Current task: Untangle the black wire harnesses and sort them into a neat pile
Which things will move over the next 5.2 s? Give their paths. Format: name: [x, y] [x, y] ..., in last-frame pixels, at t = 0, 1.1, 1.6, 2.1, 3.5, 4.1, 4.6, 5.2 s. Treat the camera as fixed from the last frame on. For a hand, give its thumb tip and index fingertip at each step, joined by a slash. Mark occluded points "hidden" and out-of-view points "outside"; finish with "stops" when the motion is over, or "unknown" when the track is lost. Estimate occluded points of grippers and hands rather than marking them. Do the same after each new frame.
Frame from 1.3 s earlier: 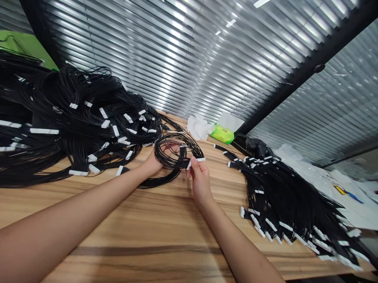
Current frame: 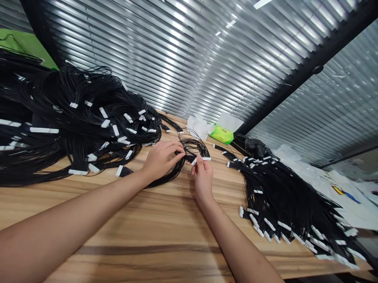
long black wire harness with white connectors: [192, 149] [185, 151] [184, 152] [188, 150] [189, 149] [187, 149] [189, 150] [186, 149]
left hand: [183, 153]/[184, 153] [173, 145]/[179, 143] [170, 141]/[171, 126] [185, 155]/[186, 157] [180, 151]/[176, 155] [179, 148]/[180, 148] [185, 157]/[185, 157] [183, 153]/[182, 153]
right hand: [200, 153]/[194, 162] [191, 156]/[187, 163] [192, 155]/[188, 163] [194, 155]/[190, 163] [197, 155]/[193, 162] [195, 155]/[190, 161] stops

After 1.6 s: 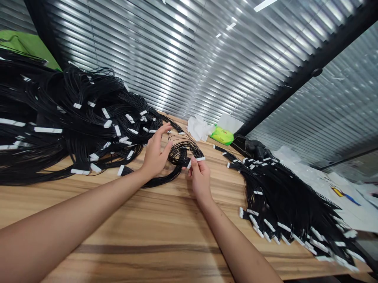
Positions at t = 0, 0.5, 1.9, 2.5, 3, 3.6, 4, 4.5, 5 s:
left hand: [171, 141]/[173, 127] [186, 156]/[187, 158] [181, 151]/[177, 156] [180, 148]/[181, 148] [186, 157]/[185, 158] [183, 154]/[183, 154] [182, 153]/[183, 153] [179, 153]/[184, 147] [168, 142]/[175, 140]
right hand: [193, 155]/[189, 163] [194, 155]/[191, 163] [198, 155]/[194, 162] [195, 156]/[191, 162] [194, 156]/[191, 163] [193, 156]/[190, 165] [193, 157]/[189, 165] [194, 156]/[191, 165] [186, 159]/[183, 168]

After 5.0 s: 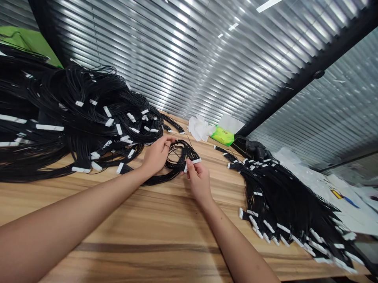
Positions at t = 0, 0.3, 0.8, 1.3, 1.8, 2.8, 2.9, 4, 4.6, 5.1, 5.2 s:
long black wire harness with white connectors: [180, 154] [183, 153] [170, 161] [174, 155] [177, 152] [179, 153] [178, 153] [175, 152] [170, 153] [182, 151] [182, 151]
left hand: [169, 141]/[176, 140] [170, 133]/[175, 136] [165, 128]/[171, 136] [168, 142]/[170, 146] [176, 161]/[176, 159] [178, 163]/[179, 161] [177, 163]/[177, 162] [165, 139]/[163, 130] [161, 133]/[157, 131] [178, 156]/[174, 153] [180, 164]/[176, 161]
right hand: [187, 159]/[184, 168] [198, 155]/[193, 160] [189, 159]/[184, 166] [186, 157]/[182, 165] [186, 156]/[182, 166] [187, 157]/[183, 168] [187, 157]/[183, 168] [190, 161]/[182, 165] [188, 159]/[182, 165] [194, 155]/[189, 165] [193, 156]/[188, 166]

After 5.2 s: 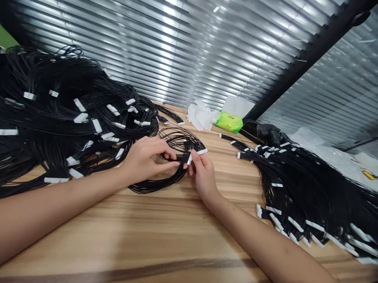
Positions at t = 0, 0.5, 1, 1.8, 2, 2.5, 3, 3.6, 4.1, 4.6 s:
long black wire harness with white connectors: [180, 145] [180, 144] [181, 145] [176, 147] [169, 150] [161, 153] [176, 147] [179, 145] stops
left hand: [178, 162]/[173, 158] [173, 153]/[172, 153] [174, 155]/[174, 157] [158, 136]/[157, 126] [159, 127]/[158, 123] [151, 128]/[154, 123] [162, 136]/[157, 120] [173, 159]/[164, 159] [173, 157]/[173, 156] [172, 156]/[173, 155]
right hand: [193, 149]/[188, 162] [192, 150]/[188, 161] [193, 150]/[187, 160] [193, 153]/[184, 157] [191, 153]/[187, 164] [181, 156]/[180, 170] [191, 150]/[187, 161] stops

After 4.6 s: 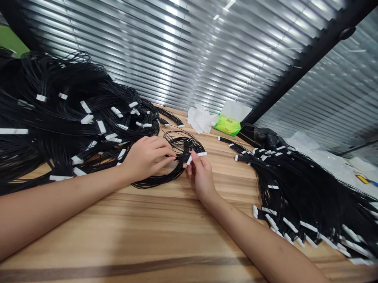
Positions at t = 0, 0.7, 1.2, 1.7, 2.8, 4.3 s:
left hand: [173, 156]/[173, 156] [172, 155]/[174, 154] [170, 152]/[169, 153] [167, 150]/[165, 152] [159, 137]/[161, 138] [172, 154]/[173, 155]

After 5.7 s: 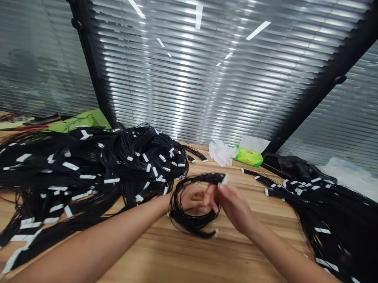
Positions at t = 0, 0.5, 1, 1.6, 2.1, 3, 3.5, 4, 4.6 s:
long black wire harness with white connectors: [192, 200] [128, 152] hidden hidden hidden hidden hidden hidden hidden
short black wire harness with white connectors: [200, 233] [200, 233] [206, 220] [194, 125] hidden hidden hidden hidden hidden
black wire harness with white connectors: hidden hidden hidden hidden hidden hidden outside [226, 185] [205, 174]
right hand: [216, 182]/[206, 194] [151, 146]/[146, 153] [214, 246]/[207, 220] [198, 124]/[194, 124] [129, 166]/[127, 143] [358, 249]/[352, 236] outside [253, 199]/[247, 196] [200, 191]/[193, 192]

